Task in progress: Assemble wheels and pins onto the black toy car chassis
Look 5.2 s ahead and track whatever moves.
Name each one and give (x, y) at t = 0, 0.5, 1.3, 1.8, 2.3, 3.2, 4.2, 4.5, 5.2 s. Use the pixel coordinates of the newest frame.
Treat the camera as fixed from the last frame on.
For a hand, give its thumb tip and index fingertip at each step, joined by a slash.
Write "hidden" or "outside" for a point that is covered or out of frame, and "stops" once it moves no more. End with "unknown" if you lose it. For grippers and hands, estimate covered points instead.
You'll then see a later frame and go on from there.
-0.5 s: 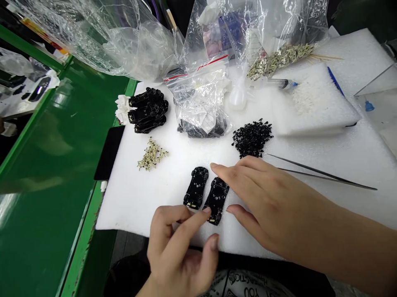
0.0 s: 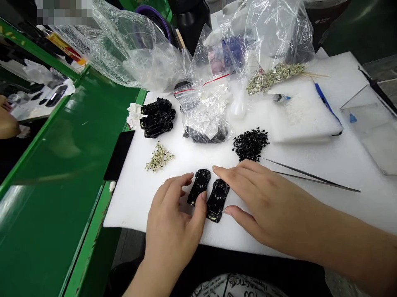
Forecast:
black toy car chassis: (198, 187) (192, 185) (200, 211) (210, 214) (205, 228) (214, 211) (215, 203) (184, 137) (181, 116)
left hand: (201, 193)/(194, 179) (196, 191)/(188, 171) (196, 220)/(198, 201) (198, 220)/(205, 207) (203, 225)/(200, 201) (217, 212)/(219, 186) (224, 199)/(234, 188) (204, 141)/(202, 119) (196, 117)/(197, 105)
right hand: (229, 202)/(214, 171) (229, 203)/(213, 172) (228, 201)/(212, 180) (227, 205)/(214, 208) (222, 207)/(226, 215) (228, 190)/(233, 204) (230, 179)/(237, 203) (245, 189)/(226, 186) unknown

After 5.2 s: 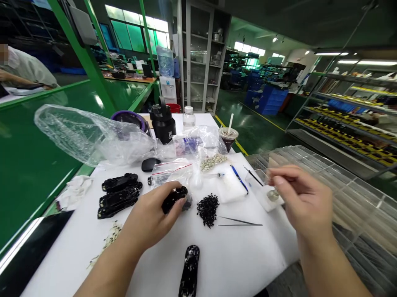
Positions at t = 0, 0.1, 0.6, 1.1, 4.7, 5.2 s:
black toy car chassis: (174, 199) (174, 199) (170, 199) (166, 198) (197, 222) (197, 222)
left hand: (182, 197)/(180, 188) (183, 199)/(181, 188) (179, 199)/(179, 190) (173, 198)/(175, 187) (205, 223)/(208, 210) (204, 222)/(207, 209)
right hand: (271, 176)/(267, 172) (303, 176)/(298, 174) (207, 165)/(209, 167) (193, 177)/(200, 175) unknown

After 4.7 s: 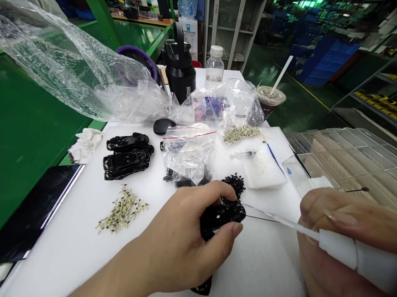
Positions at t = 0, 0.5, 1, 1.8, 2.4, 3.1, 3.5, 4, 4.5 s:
black toy car chassis: (222, 218) (222, 218) (217, 211) (197, 217) (196, 206) (194, 198) (190, 198) (180, 196) (195, 203)
white glue bottle with long nozzle: hidden hidden hidden (227, 134) (240, 138) (227, 127) (238, 132) (238, 136) (240, 139)
left hand: (234, 223)/(239, 204) (232, 221)/(239, 204) (228, 216)/(233, 201) (210, 216)/(216, 200) (207, 205)/(213, 188) (202, 199)/(208, 182) (200, 199)/(203, 181) (194, 195)/(196, 180) (206, 202)/(210, 184)

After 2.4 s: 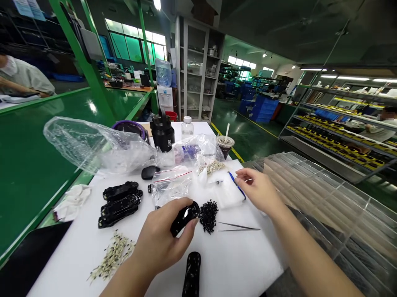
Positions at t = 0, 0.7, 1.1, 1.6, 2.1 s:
black toy car chassis: (184, 219) (183, 215) (181, 214) (175, 214) (184, 217)
white glue bottle with long nozzle: (203, 176) (201, 167) (209, 170) (209, 173) (208, 175)
left hand: (190, 218)/(192, 205) (188, 215)/(190, 203) (186, 214)/(187, 203) (183, 210)/(183, 203) (190, 216)/(191, 203)
right hand: (236, 180)/(235, 176) (200, 170)/(206, 167) (204, 172)/(207, 170) (207, 176)/(209, 171) (289, 175)/(288, 174)

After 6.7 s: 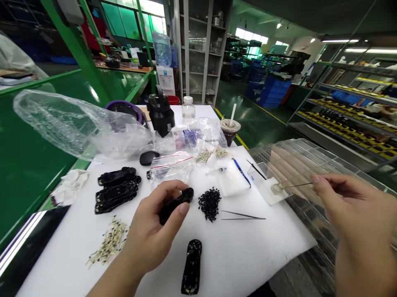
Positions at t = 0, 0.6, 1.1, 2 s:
black toy car chassis: (176, 205) (177, 207) (184, 210) (194, 219)
thin metal needle applicator: (300, 185) (285, 183) (278, 186) (278, 186)
left hand: (183, 202)/(184, 192) (187, 203)/(187, 194) (190, 209)/(190, 198) (203, 217)/(206, 211)
right hand: (312, 178)/(316, 178) (284, 181)/(287, 179) (209, 201)/(200, 188) (212, 204)/(207, 205)

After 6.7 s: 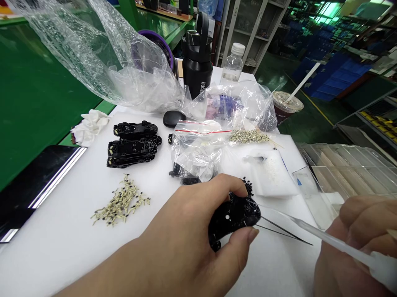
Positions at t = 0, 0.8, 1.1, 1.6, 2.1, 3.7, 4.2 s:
black toy car chassis: (233, 220) (233, 220) (228, 212) (225, 212) (223, 211) (231, 220) (228, 217)
white glue bottle with long nozzle: hidden hidden (317, 133) (260, 156) (240, 163) stops
thin metal needle applicator: hidden hidden (384, 215) (384, 215) (384, 215) (304, 217) hidden
left hand: (246, 225)/(249, 204) (245, 225)/(252, 207) (241, 215)/(243, 201) (238, 212)/(236, 192) (239, 216)/(240, 194) (243, 227)/(243, 209) (241, 224)/(240, 204)

